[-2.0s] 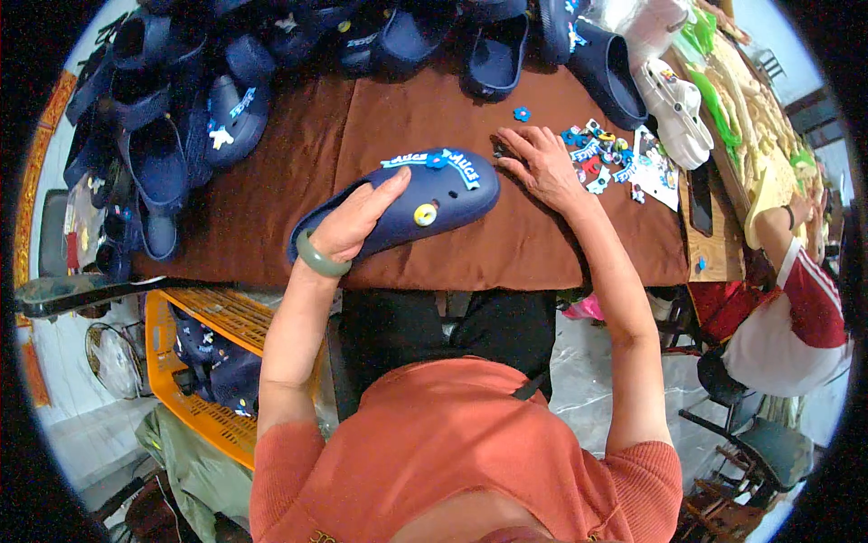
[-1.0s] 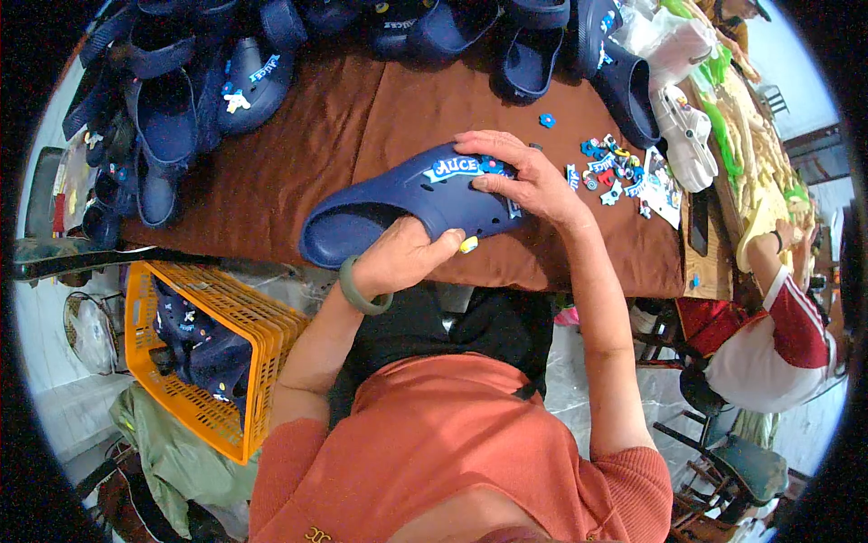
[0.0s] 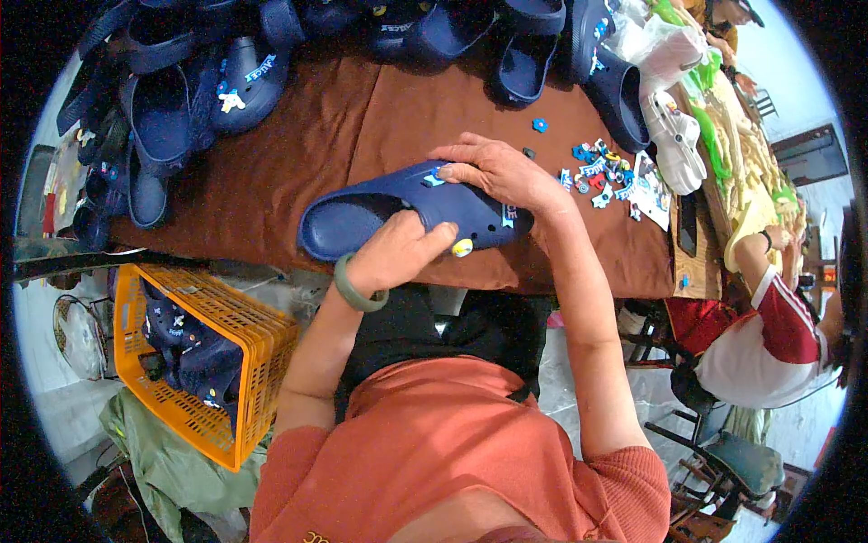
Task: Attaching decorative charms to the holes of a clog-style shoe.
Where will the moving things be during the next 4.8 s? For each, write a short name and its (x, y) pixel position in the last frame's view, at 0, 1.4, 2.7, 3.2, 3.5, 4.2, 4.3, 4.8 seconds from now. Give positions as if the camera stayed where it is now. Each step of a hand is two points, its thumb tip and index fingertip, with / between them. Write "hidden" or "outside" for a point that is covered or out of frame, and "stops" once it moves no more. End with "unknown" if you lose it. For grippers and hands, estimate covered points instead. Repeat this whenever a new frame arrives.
navy blue clog: (414, 208) (422, 209) (421, 209) (420, 206) (421, 198) (431, 196) stops
blue and white Alice banner charm: (439, 175) (518, 149) stops
blue and white Alice banner charm: (509, 214) (505, 202) (567, 187) stops
round yellow charm: (462, 247) (460, 233) (461, 231) (463, 222) (468, 210) (486, 185) (505, 168) (550, 156)
left hand: (448, 233)/(450, 219) (449, 202)/(445, 216) (452, 197)/(452, 210) (452, 188)/(443, 208) (456, 176)/(447, 198) (451, 177)/(452, 193) (454, 174)/(459, 191) (443, 178)/(437, 207)
right hand: (444, 174)/(434, 158) (496, 231)/(476, 184) (491, 192)/(487, 182) (523, 174)/(513, 174) (448, 235)/(478, 194) (467, 189)/(486, 187) (491, 172)/(505, 171) (559, 149)/(565, 131)

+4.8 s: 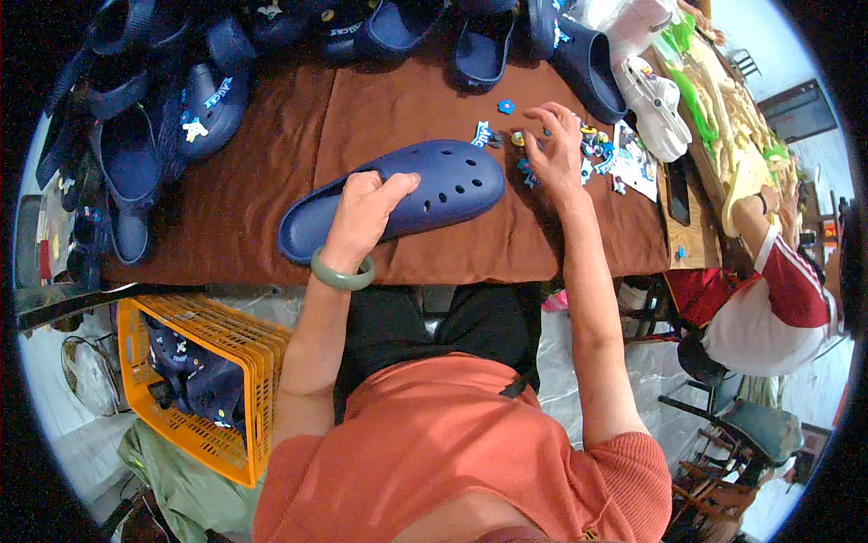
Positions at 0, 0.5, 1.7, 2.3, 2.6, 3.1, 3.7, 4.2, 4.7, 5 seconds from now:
blue and white Alice banner charm: (481, 133) (490, 130) (594, 111) (482, 175) (477, 159) (455, 160) (449, 159) (458, 158) (478, 170) (483, 170)
left hand: (406, 175)/(405, 206) (409, 180)/(413, 193) (411, 199)/(401, 217) (417, 204)/(403, 214) (417, 201)/(417, 202) (423, 207)/(423, 202) (420, 203)/(419, 207) (412, 188)/(395, 214) (416, 198)/(392, 219) (419, 202)/(397, 224)
right hand: (529, 129)/(533, 109) (490, 135)/(496, 122) (588, 113)/(583, 100) (490, 162)/(494, 143) (488, 186)/(500, 177) (488, 173)/(489, 156) (483, 184)/(477, 162) (475, 186)/(474, 160) (499, 235)/(504, 214) (549, 175)/(557, 170)

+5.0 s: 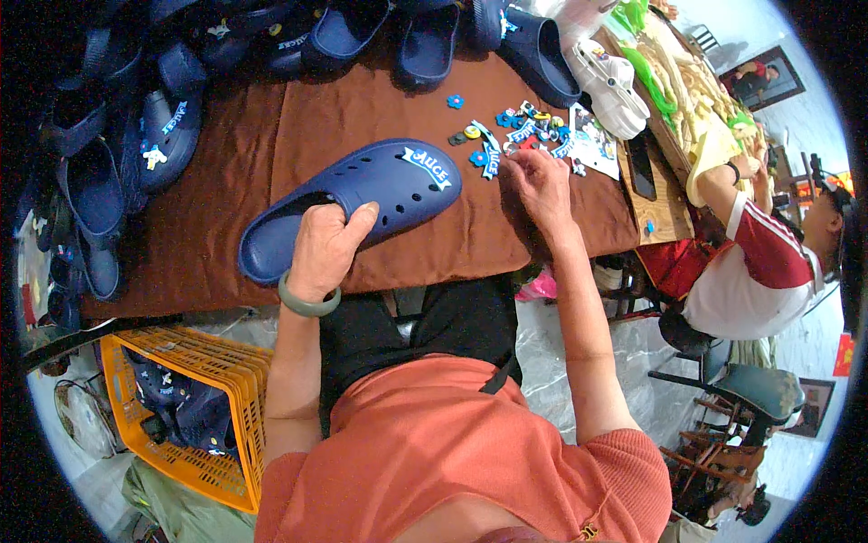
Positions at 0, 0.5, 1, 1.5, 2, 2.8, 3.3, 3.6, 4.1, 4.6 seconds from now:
navy blue clog: (353, 204) (350, 205) (349, 218) (342, 225) (345, 224) (337, 221) (354, 201) (351, 191) (346, 191) (339, 192)
blue and white Alice banner charm: (427, 166) (431, 172) (446, 189) (454, 204) (450, 196) (434, 174) (425, 161) (411, 140) (413, 140) (407, 135)
blue and white Alice banner charm: (491, 160) (502, 166) (470, 153) (365, 197) (375, 198) (357, 188) (355, 159) (347, 147) stops
blue flower charm: (477, 159) (477, 159) (477, 159) (477, 159) (477, 159) (477, 159) (477, 159) (477, 159) (449, 177) (368, 162)
left hand: (372, 206)/(354, 231) (383, 220)/(366, 240) (398, 255)/(379, 261) (406, 258)/(389, 260) (406, 260)/(391, 256) (399, 243)/(381, 249) (368, 193)/(374, 211) (355, 172)/(366, 188) (361, 170)/(359, 198) (366, 167)/(370, 190)
right hand: (504, 164)/(512, 158) (504, 175)/(506, 155) (487, 161)/(486, 143) (383, 192)/(384, 172) (379, 203)/(373, 174) (386, 194)/(373, 178) (546, 114)/(545, 114) (479, 174)/(480, 158) (465, 189)/(464, 173) (417, 171)/(418, 161)

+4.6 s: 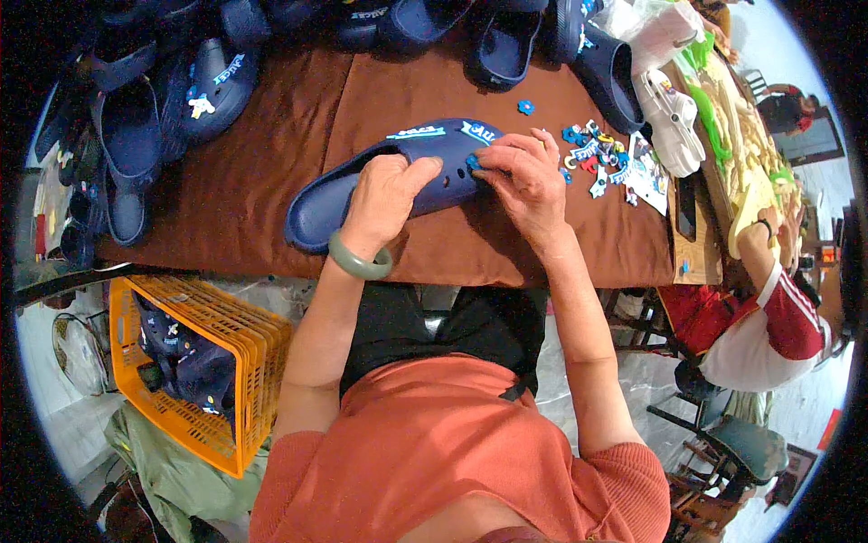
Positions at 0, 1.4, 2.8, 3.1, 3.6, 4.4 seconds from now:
small pink and white charm: hidden (508, 164) (461, 175) (448, 178) stops
left hand: (433, 157)/(429, 180) (437, 157)/(413, 185) (426, 146)/(412, 192) (426, 165)/(431, 166) (430, 152)/(418, 183) (453, 168)/(426, 179)
right hand: (481, 170)/(485, 161) (508, 175)/(504, 156) (472, 190)/(472, 175) (462, 203)/(453, 181) (459, 233)/(452, 187) (450, 228)/(448, 184)

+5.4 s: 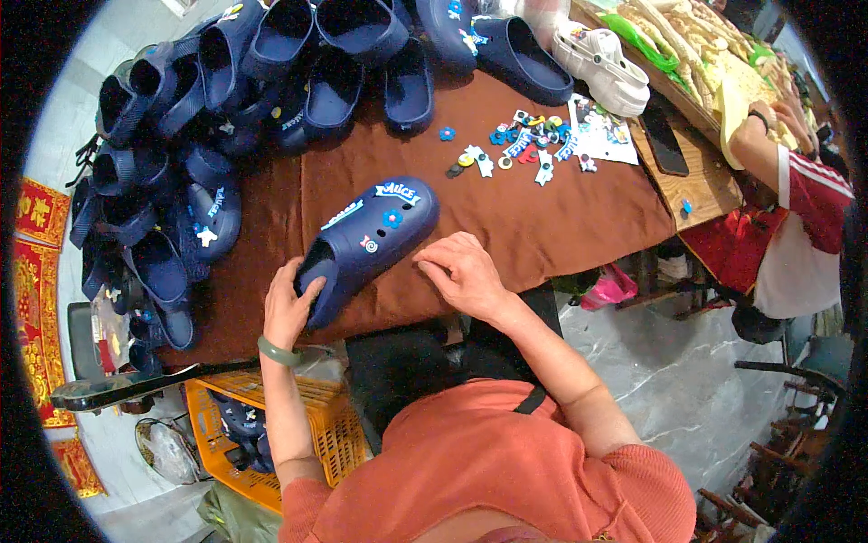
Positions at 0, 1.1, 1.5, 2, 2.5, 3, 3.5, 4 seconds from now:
navy blue clog: (366, 244) outside (437, 20) stops
navy blue clog: (119, 109) (119, 109) (119, 109) (104, 119) (257, 149) (317, 249) (378, 238) (370, 236)
blue and white Alice banner charm: hidden hidden hidden hidden (249, 61) (349, 188) (438, 192) (427, 182)
small pink and white charm: hidden hidden hidden hidden (276, 71) (355, 207) (441, 222) (445, 230)
round yellow charm: hidden hidden hidden hidden (284, 94) (347, 229) (427, 249) (430, 255)
left hand: (316, 278)/(300, 259) (487, 24)/(453, 3) (436, 37)/(426, 31) (148, 132)/(128, 116) (267, 275)/(260, 267) (262, 283)/(273, 271) (380, 252)/(394, 247) (374, 279)/(385, 274)
right hand: (424, 264)/(420, 258) (443, 252)/(439, 245) (449, 251)/(447, 246) (444, 252)/(441, 249) (456, 249)/(453, 239) (460, 244)/(459, 228) (465, 200)/(460, 184) (415, 192)/(411, 173)

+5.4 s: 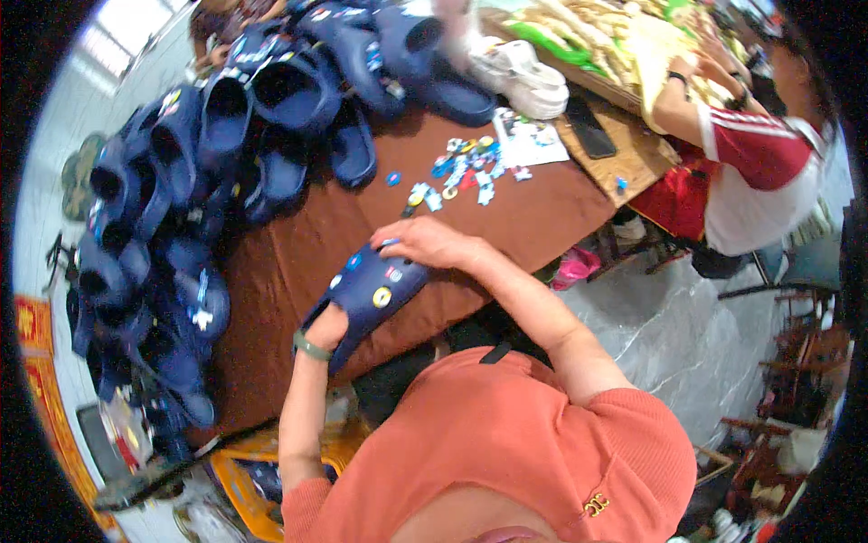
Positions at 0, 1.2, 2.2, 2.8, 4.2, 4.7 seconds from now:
navy blue clog: (366, 292) (352, 305) (351, 305) (350, 307) (365, 301) (349, 311)
blue and white Alice banner charm: (391, 243) (425, 225) stops
round yellow charm: (382, 296) (398, 299) (402, 298) (391, 299) hidden hidden
left hand: (366, 300)/(367, 280) (376, 313)/(383, 289) (373, 312)/(378, 298) (378, 314)/(385, 295) (373, 312)/(382, 294) (367, 308)/(368, 312)
right hand: (385, 255)/(376, 246) (408, 305)/(372, 268) (403, 243)/(393, 236) (391, 319)/(394, 288) (362, 221)/(355, 224) (350, 270)/(356, 257)

